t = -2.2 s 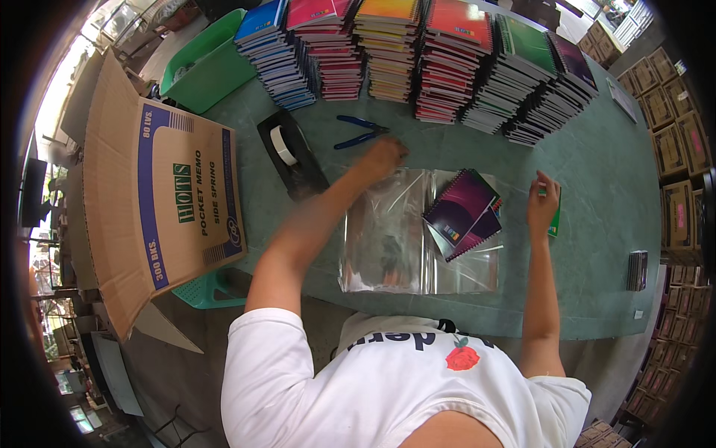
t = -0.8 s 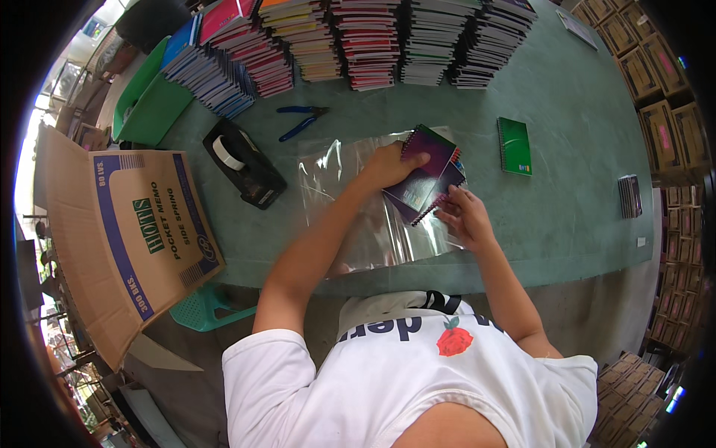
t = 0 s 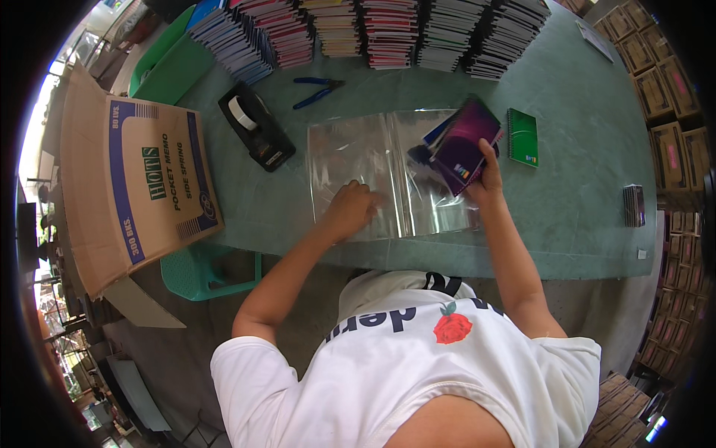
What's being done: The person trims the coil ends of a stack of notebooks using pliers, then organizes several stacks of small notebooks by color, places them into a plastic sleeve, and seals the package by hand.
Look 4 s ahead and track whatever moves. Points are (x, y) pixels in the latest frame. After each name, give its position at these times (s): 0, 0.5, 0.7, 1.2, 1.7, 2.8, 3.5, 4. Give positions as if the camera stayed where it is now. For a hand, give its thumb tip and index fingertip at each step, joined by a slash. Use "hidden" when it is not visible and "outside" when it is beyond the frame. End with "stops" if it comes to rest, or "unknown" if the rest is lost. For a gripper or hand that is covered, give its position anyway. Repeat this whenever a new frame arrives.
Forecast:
stack of small spiral notebooks: (462, 143) (472, 145) (476, 144) (472, 140) (463, 139) (408, 184) (417, 197) (407, 160)
left hand: (376, 210)/(380, 194) (405, 177)/(410, 164) (375, 206)/(387, 196) (393, 204)/(392, 185) (380, 170)/(395, 172) (402, 215)/(386, 162) (404, 211)/(396, 173) (413, 187)/(390, 162)
right hand: (481, 142)/(465, 136) (496, 148)/(475, 132) (498, 149)/(477, 133) (493, 144)/(477, 130) (474, 155)/(472, 135) (411, 222)/(422, 152) (409, 218)/(420, 163) (405, 164)/(422, 168)

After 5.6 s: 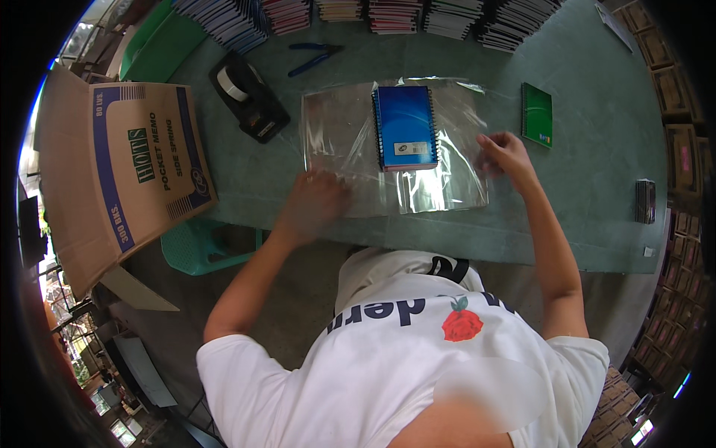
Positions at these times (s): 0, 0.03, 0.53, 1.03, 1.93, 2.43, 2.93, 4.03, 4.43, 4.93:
stack of small spiral notebooks: (405, 127) (405, 127) (405, 127) (405, 127) (405, 126) (398, 144) (406, 129) (401, 128) (402, 129) (397, 125)
clear plastic wrapping sheet: (397, 148) (397, 145) (402, 145) (405, 147) (398, 141) (392, 148) (395, 143) (382, 146) (384, 147) (395, 139)
left hand: (336, 206)/(346, 194) (336, 217)/(346, 204) (335, 201)/(342, 189) (369, 214)/(368, 200) (409, 109)/(401, 79) (421, 82)/(425, 73) (412, 126)/(421, 114) (347, 167)/(334, 153) (351, 132)/(338, 126) (403, 151)/(394, 139)
right hand: (478, 139)/(483, 141) (478, 145)/(483, 147) (481, 160)/(478, 152) (478, 150)/(477, 148) (405, 152)/(413, 146) (402, 154)/(410, 143) (423, 224)/(400, 201) (411, 159)/(402, 120) (410, 164)/(401, 120) (405, 176)/(394, 114)

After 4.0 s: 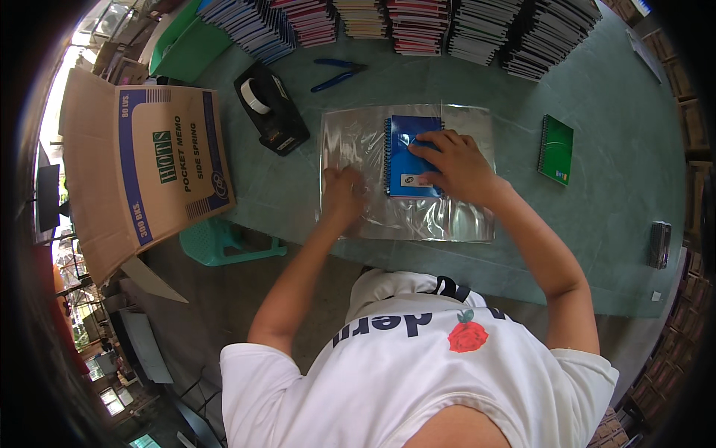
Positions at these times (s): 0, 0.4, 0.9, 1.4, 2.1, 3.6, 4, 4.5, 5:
clear plastic wrapping sheet: (397, 169) (399, 170) (409, 163) (409, 165) (411, 169) (414, 158) (412, 164) (414, 161) (414, 158)
left hand: (362, 187)/(350, 172) (367, 154)/(355, 146) (414, 179)/(407, 166) (425, 198)/(423, 180) (265, 128)/(275, 137) (419, 191)/(407, 132) (389, 205)/(408, 183) (387, 143)/(396, 139) (385, 146)/(392, 143)
right hand: (421, 188)/(417, 148) (420, 192)/(415, 147) (414, 203)/(409, 141) (423, 198)/(397, 155) (418, 177)/(408, 140) (411, 170)/(428, 131) (440, 188)/(450, 166) (447, 187)/(455, 169) (429, 185)/(419, 167)

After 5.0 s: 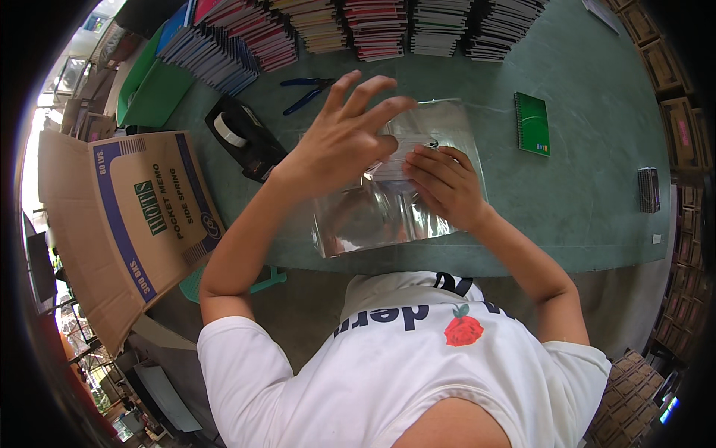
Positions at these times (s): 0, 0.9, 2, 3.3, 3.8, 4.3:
stack of small spiral notebooks: (401, 159) (404, 148) (382, 177) (389, 178) (393, 167) (393, 175)
clear plastic wrapping sheet: (401, 162) (404, 153) (382, 181) (390, 181) (393, 170) (393, 178)
left hand: (370, 156)/(377, 152) (395, 159)/(393, 131) (240, 143)/(246, 151) (452, 224)/(452, 222) (390, 178)/(376, 131) (388, 191)/(378, 150)
right hand: (420, 185)/(407, 169) (414, 164)/(415, 137) (405, 168)/(383, 155) (392, 168)/(364, 116) (401, 182)/(409, 139) (467, 166)/(462, 143)

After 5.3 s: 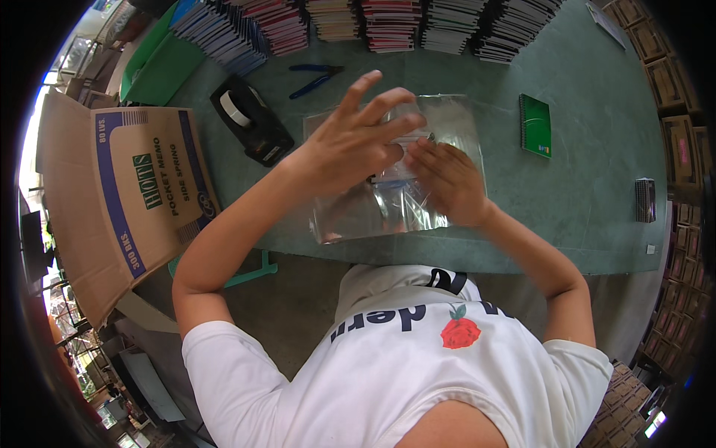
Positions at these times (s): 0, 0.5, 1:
left hand: (383, 162)/(387, 158) (370, 141)/(386, 122) (407, 175)/(370, 104)
right hand: (425, 182)/(410, 158) (422, 181)/(409, 163) (408, 169)/(411, 153)

